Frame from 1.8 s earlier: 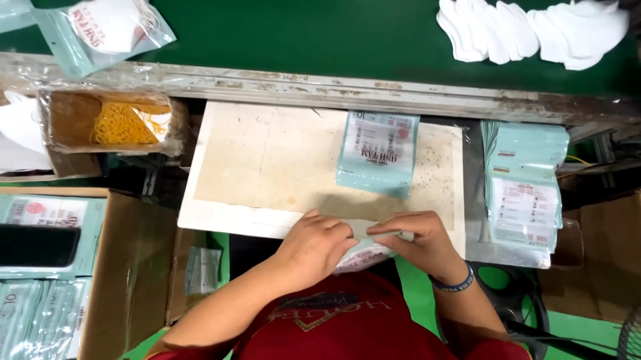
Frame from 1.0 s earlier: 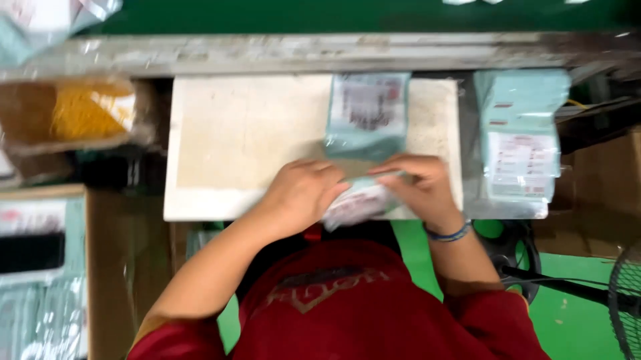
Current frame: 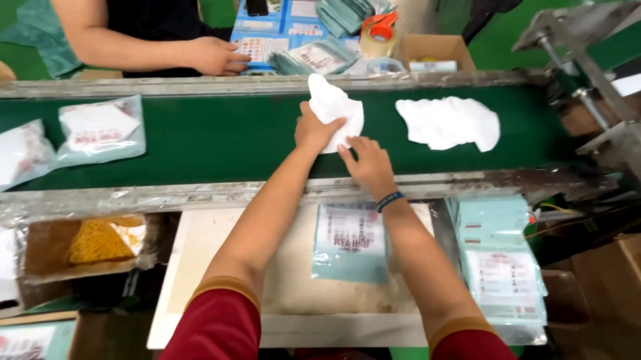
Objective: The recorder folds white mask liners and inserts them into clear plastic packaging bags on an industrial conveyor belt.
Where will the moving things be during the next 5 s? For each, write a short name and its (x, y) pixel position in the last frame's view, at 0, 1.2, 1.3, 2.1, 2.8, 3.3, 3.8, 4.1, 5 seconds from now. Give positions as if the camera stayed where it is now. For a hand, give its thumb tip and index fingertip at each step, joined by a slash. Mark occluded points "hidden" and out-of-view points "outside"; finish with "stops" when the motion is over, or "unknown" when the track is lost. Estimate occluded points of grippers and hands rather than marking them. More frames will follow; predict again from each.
teal plastic mask bag: (351, 241) (351, 241) (351, 241) (351, 241) (342, 233) (348, 235) (345, 234) (343, 274) (314, 334)
stack of white masks: (335, 112) (298, 303) (299, 290) (307, 354) (341, 327) (346, 326) (345, 325) (336, 324) hidden
left hand: (346, 121)/(312, 114) (303, 296)/(288, 263) (303, 295)/(291, 266) (291, 329)/(294, 302) (344, 317)/(341, 276) (347, 317)/(343, 280) (350, 315)/(348, 275) (326, 314)/(331, 291) (334, 313)/(343, 314)
right hand: (341, 149)/(350, 139) (308, 278)/(300, 256) (310, 272)/(311, 259) (354, 253)/(347, 239) (352, 263)/(354, 260) (355, 259)/(353, 250) (347, 250)/(339, 237) (343, 249)/(334, 249) outside/(294, 359)

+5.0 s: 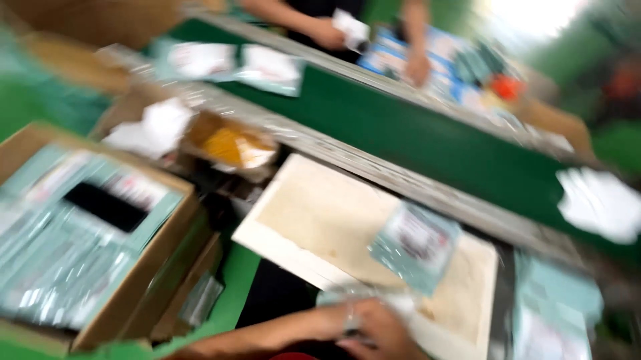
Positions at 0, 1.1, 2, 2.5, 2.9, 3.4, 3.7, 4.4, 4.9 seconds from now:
teal plastic mask bag: (366, 303) (392, 316) (318, 100) stops
stack of white masks: hidden (389, 324) (326, 94) stops
stack of white masks: (601, 203) (601, 203) (532, 170) (444, 145) (411, 189) (358, 254) (360, 276) (318, 337) (378, 321)
left hand: (366, 310)/(373, 315) (381, 306)/(373, 302) (360, 164)/(352, 139) (445, 151)/(423, 128) (402, 212)/(405, 175) (355, 273)/(356, 225) (349, 274)/(356, 242) (324, 291)/(333, 274) (378, 317)/(378, 288)
right hand: (346, 340)/(341, 312) (403, 310)/(402, 303) (540, 181)/(566, 185) (443, 164)/(448, 164) (431, 214)/(448, 182) (356, 271)/(361, 242) (364, 276)/(364, 254) (404, 276)/(401, 261) (411, 271)/(412, 261)

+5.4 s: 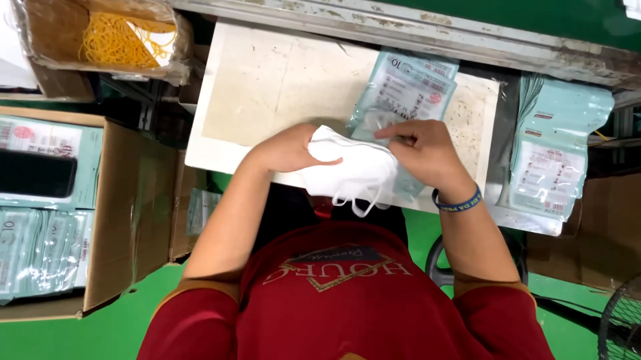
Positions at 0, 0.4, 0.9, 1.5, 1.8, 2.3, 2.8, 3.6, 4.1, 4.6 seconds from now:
teal plastic mask bag: (399, 155) (388, 130) (372, 201) (368, 203) (369, 192) outside stops
stack of white masks: (349, 168) (361, 136) (372, 209) (364, 216) (366, 202) outside stops
left hand: (340, 164)/(346, 150) (342, 150)/(348, 136) (356, 205)/(357, 200) (356, 186)/(346, 184) (355, 180)/(345, 176) (250, 42)/(241, 20) (308, 129)/(297, 103) (298, 127)/(295, 107) stops
right hand: (393, 147)/(381, 138) (349, 160)/(352, 125) (367, 197)/(367, 181) (385, 180)/(387, 175) (403, 173)/(404, 169) (443, 132)/(452, 123) (419, 138)/(437, 122) (411, 139)/(442, 121) (409, 138)/(428, 123) (403, 139)/(428, 123)

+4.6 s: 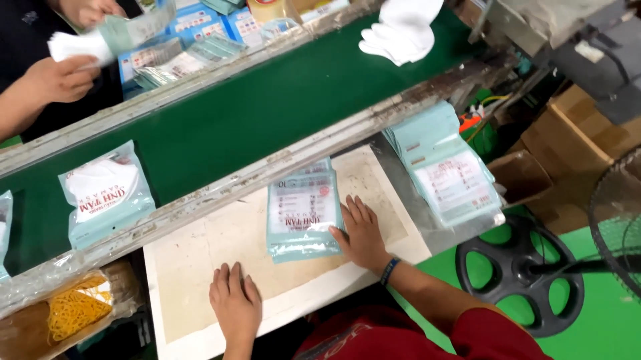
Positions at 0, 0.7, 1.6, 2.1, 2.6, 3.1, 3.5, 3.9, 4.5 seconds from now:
stack of white masks: (399, 38) (399, 38) (343, 70) (250, 131) (267, 169) (264, 289) (281, 283) (304, 312) (329, 298)
left hand: (248, 278)/(235, 264) (247, 281)/(234, 266) (252, 279)/(238, 265) (241, 124)/(220, 149) (285, 182)/(210, 150) (282, 294)/(236, 260) (281, 290)/(264, 266) (308, 341)/(293, 310) (329, 289)/(319, 250)
right hand: (332, 229)/(341, 204) (335, 231)/(343, 207) (361, 75)/(377, 65) (269, 140)/(277, 127) (294, 154)/(290, 130) (286, 287)/(268, 261) (298, 289)/(279, 259) (318, 291)/(305, 272) (327, 239)/(329, 233)

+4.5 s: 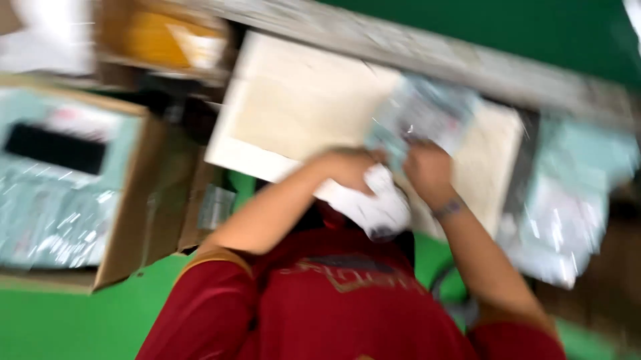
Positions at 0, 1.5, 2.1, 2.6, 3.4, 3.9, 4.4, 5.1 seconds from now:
teal plastic mask bag: (421, 122) (387, 218) (390, 214) (404, 211) (391, 221) (361, 90) outside outside
stack of white masks: (371, 203) hidden (387, 223) (398, 222) (381, 233) (362, 107) outside outside
left hand: (371, 198)/(385, 164) (367, 223)/(369, 220) (378, 213)/(370, 203) (379, 220)/(372, 201) (370, 234)/(358, 223) (306, 115)/(316, 97) (297, 131)/(296, 118) (301, 143)/(294, 133)
right hand: (406, 161)/(412, 158) (383, 207)/(381, 186) (413, 192)/(412, 181) (439, 190)/(439, 180) (421, 205)/(419, 193) (504, 158)/(492, 165) (415, 172)/(411, 175) (412, 165)/(409, 169)

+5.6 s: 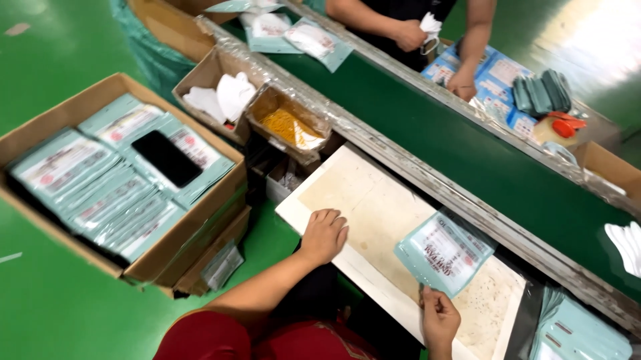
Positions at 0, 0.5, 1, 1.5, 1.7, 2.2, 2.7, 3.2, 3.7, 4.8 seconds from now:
stack of white masks: (626, 246) (626, 246) (626, 246) (626, 246) (626, 246) (626, 246) (556, 205) (479, 163) (501, 159) (362, 244)
left hand: (347, 230)/(345, 221) (337, 229)/(337, 219) (336, 225)/(337, 216) (337, 227)/(338, 215) (334, 226)/(334, 215) (329, 224)/(329, 215) (334, 228)/(333, 219) (431, 170)/(423, 154) (492, 179)/(476, 142) (350, 266)/(360, 216)
right hand: (427, 290)/(423, 294) (415, 290)/(415, 297) (412, 285)/(413, 295) (406, 291)/(407, 298) (404, 287)/(407, 292) (417, 289)/(421, 286) (555, 219)/(584, 231) (502, 194)/(515, 193) (488, 188)/(496, 183) (359, 270)/(372, 240)

